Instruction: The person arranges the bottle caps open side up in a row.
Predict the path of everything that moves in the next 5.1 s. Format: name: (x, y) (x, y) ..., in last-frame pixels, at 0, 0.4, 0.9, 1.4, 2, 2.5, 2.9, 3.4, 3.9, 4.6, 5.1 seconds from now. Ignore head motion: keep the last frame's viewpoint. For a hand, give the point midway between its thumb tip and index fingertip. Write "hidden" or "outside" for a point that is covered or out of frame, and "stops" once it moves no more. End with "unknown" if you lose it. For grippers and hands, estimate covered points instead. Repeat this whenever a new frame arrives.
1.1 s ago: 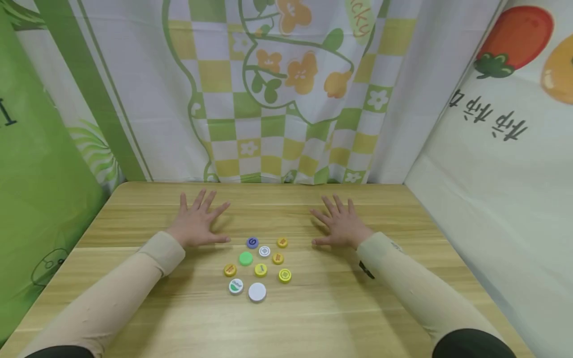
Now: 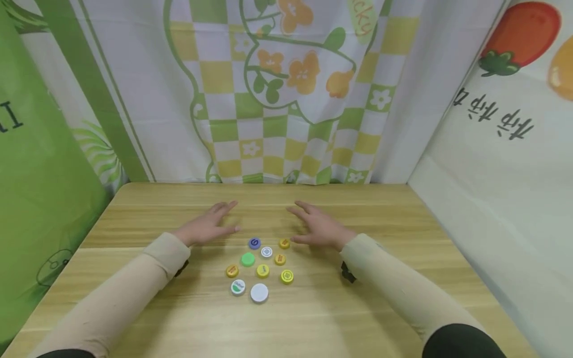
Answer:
blue bottle cap: (254, 243) (254, 243) (254, 243) (254, 243) (255, 242) (254, 238) (249, 231) (242, 221) (235, 218) (228, 224) (229, 229)
left hand: (242, 214) (243, 216) (251, 229) (253, 239) (257, 241) (256, 235) (251, 227) (244, 220) (237, 214) (229, 219) (232, 224)
right hand: (294, 222) (276, 215) (268, 228) (263, 236) (263, 239) (261, 240) (257, 233) (252, 222) (246, 217) (239, 223) (241, 228)

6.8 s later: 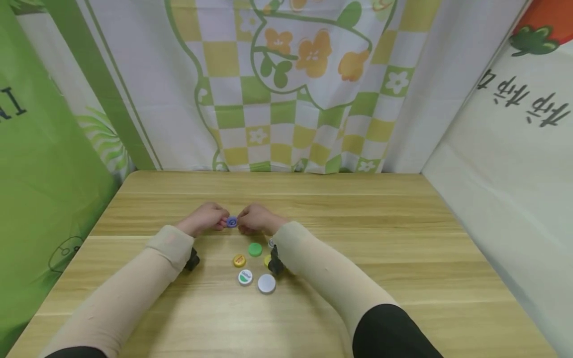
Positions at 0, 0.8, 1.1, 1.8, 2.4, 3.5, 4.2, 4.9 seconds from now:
small orange bottle cap: (291, 234) (291, 234) (291, 234) (291, 234) (292, 233) (277, 216) (262, 210) (249, 216)
left hand: (234, 217) (241, 210) (262, 218) (286, 222) (292, 224) (278, 215) (263, 205) (251, 212)
right hand: (242, 222) (263, 215) (276, 216) (302, 223) (301, 231) (283, 220) (272, 209) (259, 215)

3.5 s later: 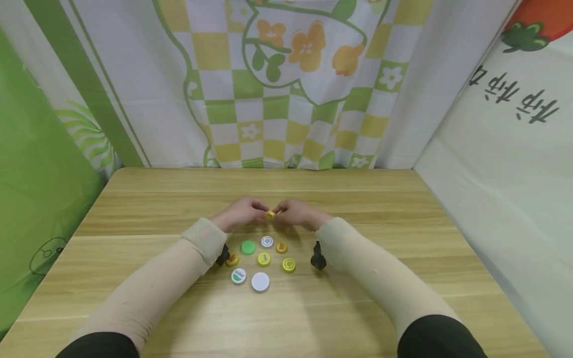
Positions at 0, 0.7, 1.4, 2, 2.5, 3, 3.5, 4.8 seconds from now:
small orange bottle cap: (270, 214) (255, 208) (242, 214) (241, 215) (239, 215) (238, 216) (238, 218) hidden
left hand: (272, 212) (256, 203) (244, 210) (244, 210) (243, 211) (237, 211) (244, 213) (271, 234)
right hand: (277, 218) (266, 206) (253, 213) (251, 214) (250, 214) (248, 214) (253, 213) (277, 241)

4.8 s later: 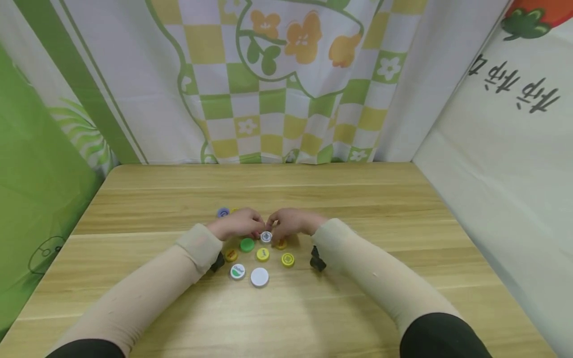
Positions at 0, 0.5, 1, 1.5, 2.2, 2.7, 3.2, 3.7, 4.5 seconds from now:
small white bottle cap: (266, 237) (263, 231) (259, 217) (257, 208) (250, 205) (249, 205) (249, 209) stops
left hand: (269, 230) (268, 225) (265, 220) (260, 206) (251, 199) (251, 200) (250, 201) stops
right hand: (275, 237) (271, 232) (269, 220) (265, 206) (260, 203) (258, 205) (259, 208) stops

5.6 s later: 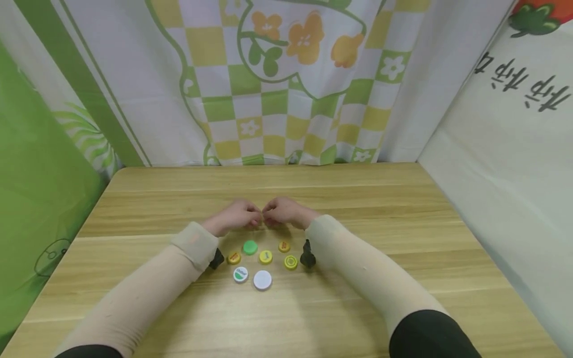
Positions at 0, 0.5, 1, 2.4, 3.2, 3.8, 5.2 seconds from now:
small orange bottle cap: (284, 246) (284, 246) (284, 245) (276, 231) (268, 216) (264, 206) (263, 212)
left hand: (266, 217) (274, 226) (281, 232) (277, 229) (269, 212) (264, 201) (264, 205)
right hand: (268, 216) (281, 227) (290, 238) (283, 233) (278, 214) (274, 203) (272, 210)

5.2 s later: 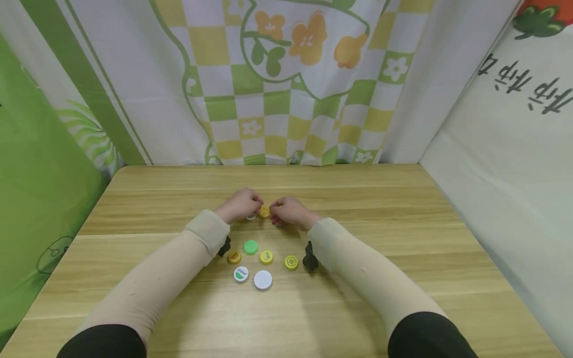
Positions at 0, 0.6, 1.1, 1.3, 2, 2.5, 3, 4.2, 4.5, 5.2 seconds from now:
green bottle cap: (251, 247) (251, 247) (251, 247) (251, 247) (251, 247) (251, 247) (253, 238) (260, 214) (262, 211) (268, 209)
left hand: (265, 205) (265, 206) (263, 206) (260, 208) (253, 237) (253, 240) (255, 237) (260, 212) (263, 208) (270, 204)
right hand: (274, 210) (272, 212) (272, 213) (270, 219) (262, 242) (261, 248) (260, 239) (269, 212) (271, 209) (278, 206)

